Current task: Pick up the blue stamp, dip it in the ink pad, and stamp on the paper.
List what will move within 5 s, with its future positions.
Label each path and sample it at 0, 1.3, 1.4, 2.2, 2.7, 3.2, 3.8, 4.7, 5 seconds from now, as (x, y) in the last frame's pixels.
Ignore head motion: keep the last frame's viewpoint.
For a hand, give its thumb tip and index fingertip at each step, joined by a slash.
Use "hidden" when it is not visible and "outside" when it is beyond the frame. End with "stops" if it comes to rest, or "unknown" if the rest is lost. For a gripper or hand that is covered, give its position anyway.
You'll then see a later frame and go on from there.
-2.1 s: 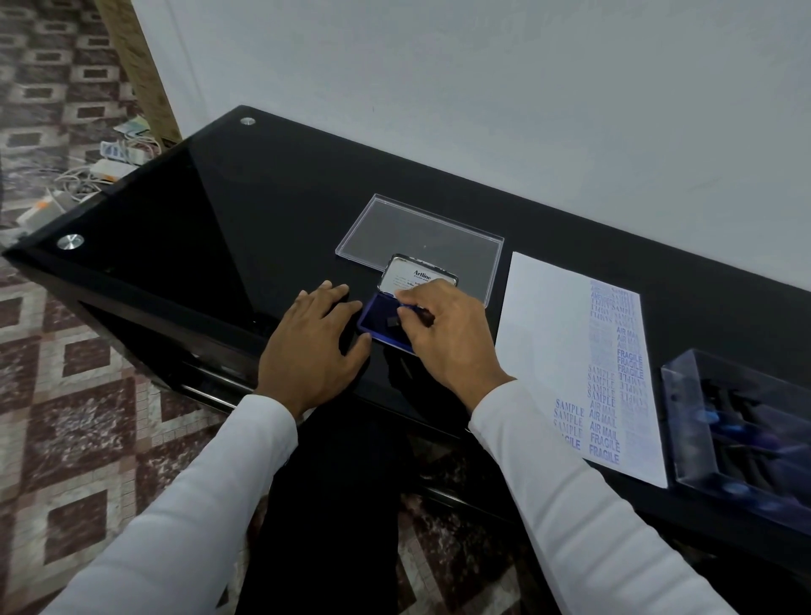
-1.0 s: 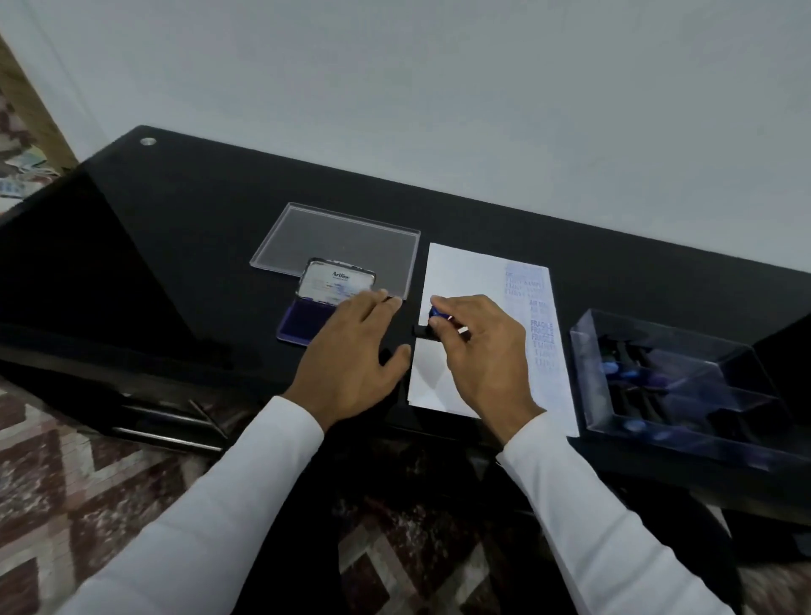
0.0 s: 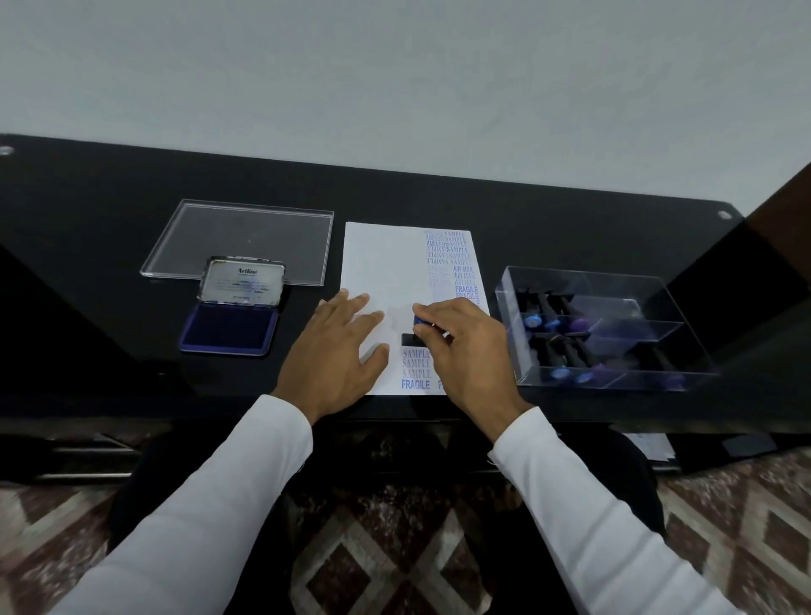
black rubber stamp with blue top: (421, 331) (418, 336) (418, 336) (418, 336) (418, 333) (418, 334) (418, 335) (418, 334) (434, 320)
right hand: (422, 324)/(419, 305) (419, 332)/(417, 319) (419, 333)/(417, 319) (419, 333)/(417, 319) (420, 327)/(417, 309) (419, 327)/(417, 311) (419, 333)/(418, 321) (418, 328)/(415, 313) (445, 309)/(444, 294)

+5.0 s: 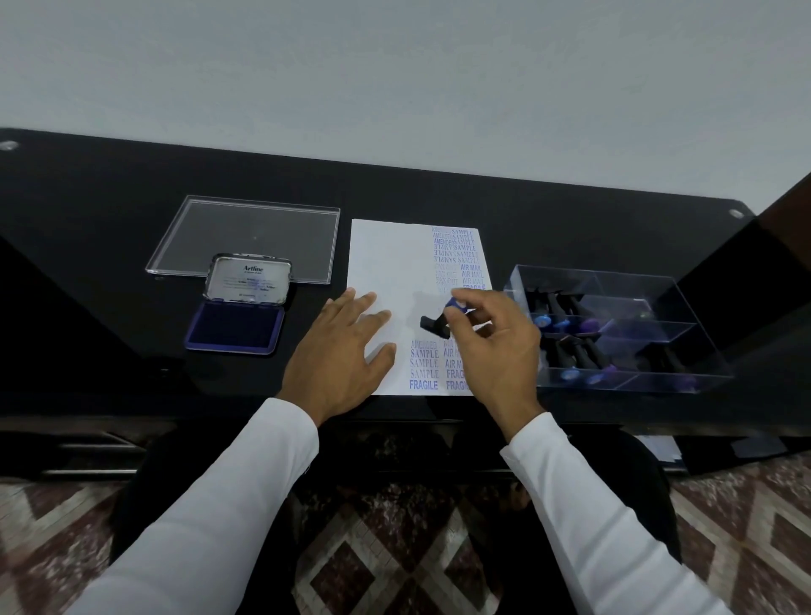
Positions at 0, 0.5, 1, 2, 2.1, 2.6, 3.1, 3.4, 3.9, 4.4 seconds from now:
black rubber stamp with blue top: (444, 320) (465, 317) (467, 320) (453, 316) (442, 311) (316, 303) (220, 305) (222, 311) stops
left hand: (392, 338)/(387, 304) (390, 340)/(387, 307) (390, 339)/(387, 307) (387, 329)/(381, 294) (376, 324)/(369, 289) (237, 335)/(222, 302) (192, 350)/(171, 318) (195, 350)/(178, 321) stops
right hand: (455, 308)/(454, 293) (489, 312)/(485, 298) (491, 316)/(487, 302) (478, 310)/(474, 297) (467, 305)/(462, 292) (336, 285)/(338, 272) (216, 298)/(219, 281) (217, 305)/(213, 288) (216, 299)/(213, 286) (215, 305)/(216, 292)

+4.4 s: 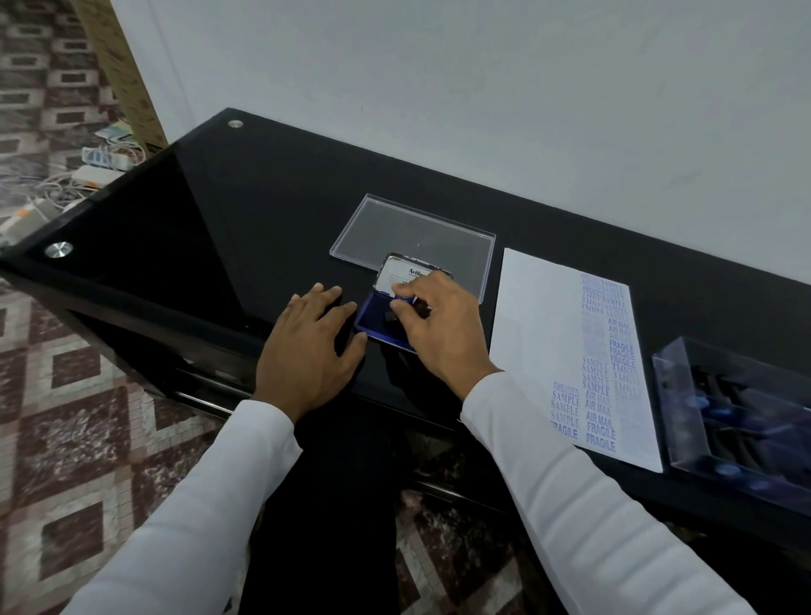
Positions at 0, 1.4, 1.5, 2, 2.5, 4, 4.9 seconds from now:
black rubber stamp with blue top: (404, 308) (410, 309) (409, 309) (406, 307) (405, 307) (407, 309) (475, 321)
left hand: (360, 333)/(350, 303) (360, 333)/(349, 304) (360, 334)/(350, 303) (361, 332)/(349, 303) (361, 333)/(349, 302) (359, 333)/(349, 304) (426, 338)/(414, 298)
right hand: (398, 301)/(400, 288) (399, 306)/(402, 298) (399, 303)/(402, 292) (399, 299)/(400, 284) (399, 296)/(399, 282) (401, 300)/(402, 285) (474, 316)/(475, 298)

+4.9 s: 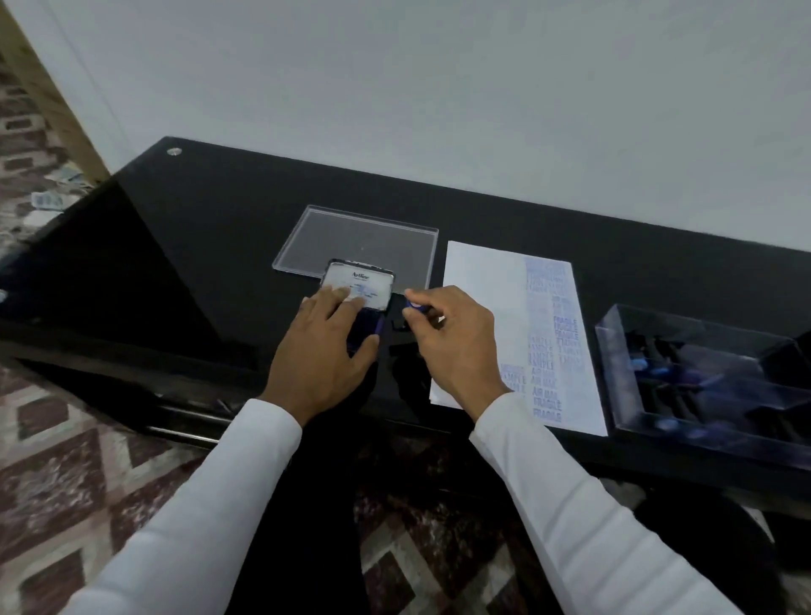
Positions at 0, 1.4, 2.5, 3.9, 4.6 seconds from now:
black rubber stamp with blue top: (412, 314) (528, 348) stops
left hand: (372, 338)/(357, 300) (489, 355)/(483, 326) stops
right hand: (411, 310)/(409, 293) (526, 338)/(529, 321) (522, 346)/(524, 334) (521, 346)/(526, 332) (523, 341)/(525, 326)

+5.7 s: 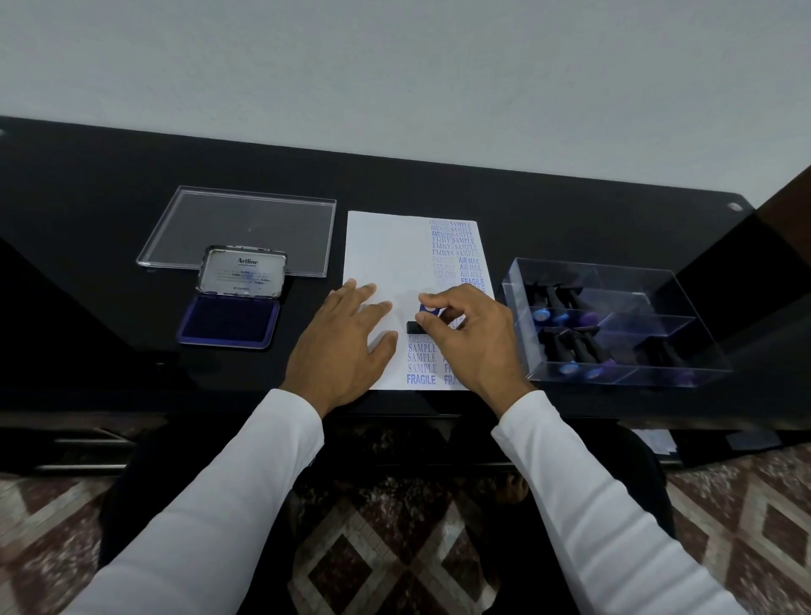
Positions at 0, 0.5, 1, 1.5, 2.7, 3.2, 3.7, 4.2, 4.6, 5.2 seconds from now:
black rubber stamp with blue top: (426, 318) (426, 318) (426, 318) (454, 308) (465, 308) (465, 311) (428, 298) (293, 300) (227, 297) (220, 305)
left hand: (394, 328)/(387, 298) (393, 329)/(386, 297) (394, 328)/(387, 298) (393, 328)/(387, 298) (391, 328)/(387, 300) (392, 327)/(386, 298) (366, 318)/(359, 284) (226, 335)/(206, 294) (186, 341)/(163, 304) (190, 346)/(172, 313)
right hand: (423, 313)/(424, 299) (422, 311)/(424, 294) (422, 309)/(423, 294) (461, 293)/(463, 281) (489, 297)/(488, 288) (489, 298)/(488, 289) (450, 284)/(451, 274) (302, 283)/(297, 270) (222, 290)/(222, 271) (213, 297)/(210, 279)

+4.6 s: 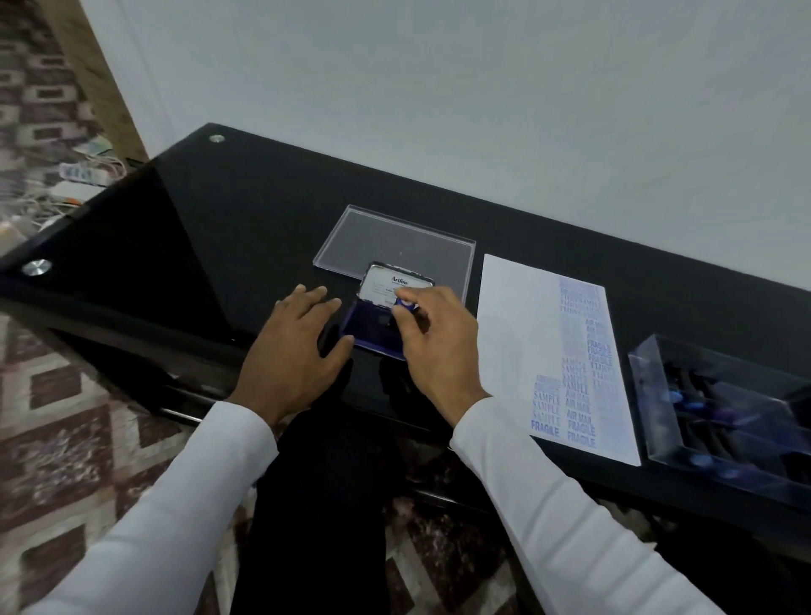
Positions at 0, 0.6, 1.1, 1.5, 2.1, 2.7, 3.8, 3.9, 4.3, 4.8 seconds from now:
right hand: (400, 304)/(401, 288) (385, 308)/(383, 292) (382, 305)/(382, 291) (384, 310)/(385, 299) (382, 317)/(385, 308) (384, 305)/(385, 289) (381, 318)/(385, 304) (382, 315)/(384, 299) (383, 307)/(384, 289) (384, 311)/(385, 293)

